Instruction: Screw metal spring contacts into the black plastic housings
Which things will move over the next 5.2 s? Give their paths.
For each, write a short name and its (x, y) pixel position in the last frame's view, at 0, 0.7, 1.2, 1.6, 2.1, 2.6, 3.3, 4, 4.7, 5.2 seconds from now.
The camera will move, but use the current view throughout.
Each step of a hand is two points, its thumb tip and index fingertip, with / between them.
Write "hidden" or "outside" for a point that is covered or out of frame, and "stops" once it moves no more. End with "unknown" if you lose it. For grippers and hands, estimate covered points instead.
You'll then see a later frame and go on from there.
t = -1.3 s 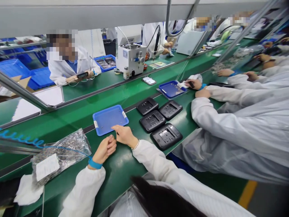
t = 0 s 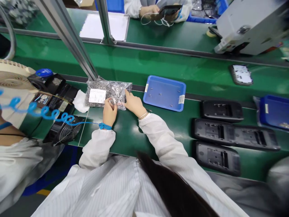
handful of metal spring contacts: hidden hidden (126, 94) (143, 91) (138, 102) stops
thin black screwdriver: hidden hidden hidden hidden hidden hidden (150, 77) (144, 86) (141, 90) (138, 92)
left hand: (115, 105)/(112, 99) (111, 106)/(108, 99) (109, 102)/(104, 97) (110, 104)/(105, 98) (111, 104)/(109, 100) (111, 104)/(112, 104) (113, 106)/(115, 106) (119, 108)/(121, 108) (117, 107)/(117, 101) (114, 106)/(113, 100)
right hand: (119, 102)/(125, 90) (111, 103)/(112, 89) (125, 99)/(124, 91) (139, 91)/(144, 82) (149, 84)/(147, 84) (142, 63)/(144, 60) (145, 82)/(147, 80) (138, 94)/(137, 93) (138, 94)/(136, 95) (136, 97)/(134, 95)

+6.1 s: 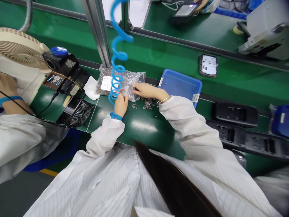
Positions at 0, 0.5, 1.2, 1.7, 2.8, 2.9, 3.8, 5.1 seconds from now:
thin black screwdriver: (137, 89) (157, 87) (168, 80) hidden (164, 102) (166, 106) hidden (200, 97)
left hand: (125, 96)/(124, 90) (125, 97)/(124, 90) (126, 95)/(125, 90) (136, 106)/(134, 105) (134, 104)/(133, 102) (133, 103)/(134, 100) (150, 111)/(152, 110) (155, 112)/(157, 108)
right hand: (131, 93)/(133, 91) (150, 92)/(149, 92) (165, 84)/(163, 83) (155, 115)/(156, 115) (163, 101)/(162, 103) (167, 101)/(165, 103) (180, 101)/(179, 94) (198, 93)/(194, 92)

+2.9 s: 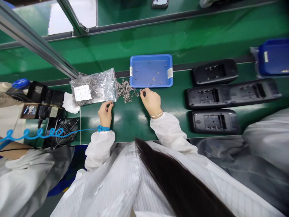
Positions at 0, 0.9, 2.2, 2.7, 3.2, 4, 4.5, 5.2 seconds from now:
black plastic housing: (208, 96) (208, 96) (208, 96) (208, 96) (180, 97) (172, 99) (172, 99) (143, 119)
thin black screwdriver: (144, 94) hidden (165, 76) (193, 105) hidden hidden (191, 117) (149, 137)
left hand: (112, 104)/(112, 101) (128, 105)/(131, 104) (133, 104)/(133, 100) (135, 103)/(135, 101) (183, 91)/(182, 90) (186, 66)/(188, 67) (150, 99)/(149, 99) (145, 128)/(143, 127)
right hand: (142, 90)/(142, 91) (150, 86)/(149, 79) (160, 72)/(157, 72) (194, 96)/(183, 90) unknown

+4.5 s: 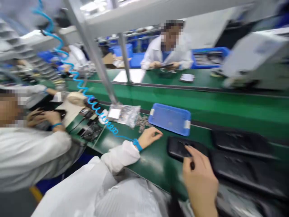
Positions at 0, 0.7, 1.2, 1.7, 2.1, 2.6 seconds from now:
black plastic housing: (186, 149) (151, 151) (154, 149) stops
thin black screwdriver: (192, 164) (150, 170) hidden hidden hidden hidden
left hand: (162, 136)/(162, 136) (148, 156)/(148, 156) (154, 144)/(154, 144) (156, 142)/(156, 143) (156, 141)/(157, 142) (155, 143)/(157, 139)
right hand: (202, 159)/(194, 144) (147, 165)/(146, 158) (149, 160)/(147, 153) (148, 159)/(146, 153) stops

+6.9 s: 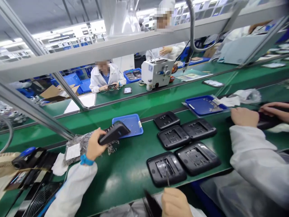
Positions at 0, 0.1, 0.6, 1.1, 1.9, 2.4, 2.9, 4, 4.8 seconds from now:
black plastic housing: (114, 133) (109, 113) (107, 109) (96, 116) stops
black plastic housing: (166, 169) (166, 169) (166, 165) (129, 185) (130, 166) (130, 166) (133, 169) stops
thin black screwdriver: hidden hidden (166, 173) (137, 136) (148, 163) (154, 177) hidden (138, 161) (132, 153)
left hand: (106, 138)/(106, 132) (104, 117)/(103, 117) (112, 115)/(104, 108) (126, 176)/(122, 160) (121, 171)/(123, 178) (127, 191)/(129, 196) (132, 164)/(132, 165) (136, 164)/(137, 150) (136, 163)/(138, 150)

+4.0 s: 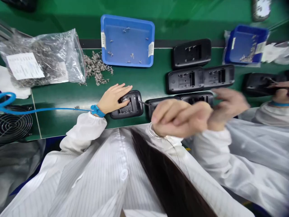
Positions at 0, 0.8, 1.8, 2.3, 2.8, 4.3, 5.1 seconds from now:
black plastic housing: (127, 105) (127, 105) (126, 106) (126, 106) (127, 106) outside outside
black plastic housing: (160, 105) (160, 105) (160, 105) (160, 105) (160, 105) (160, 105) (114, 109)
thin black screwdriver: (148, 105) (134, 91) hidden hidden (130, 111) hidden hidden
left hand: (128, 101)/(132, 87) (129, 101)/(134, 88) (130, 101)/(135, 89) (128, 100)/(134, 88) (127, 100)/(134, 88) (115, 31)/outside (111, 105)/(102, 88)
right hand: (187, 116)/(139, 115) (157, 76)/(135, 68) unknown

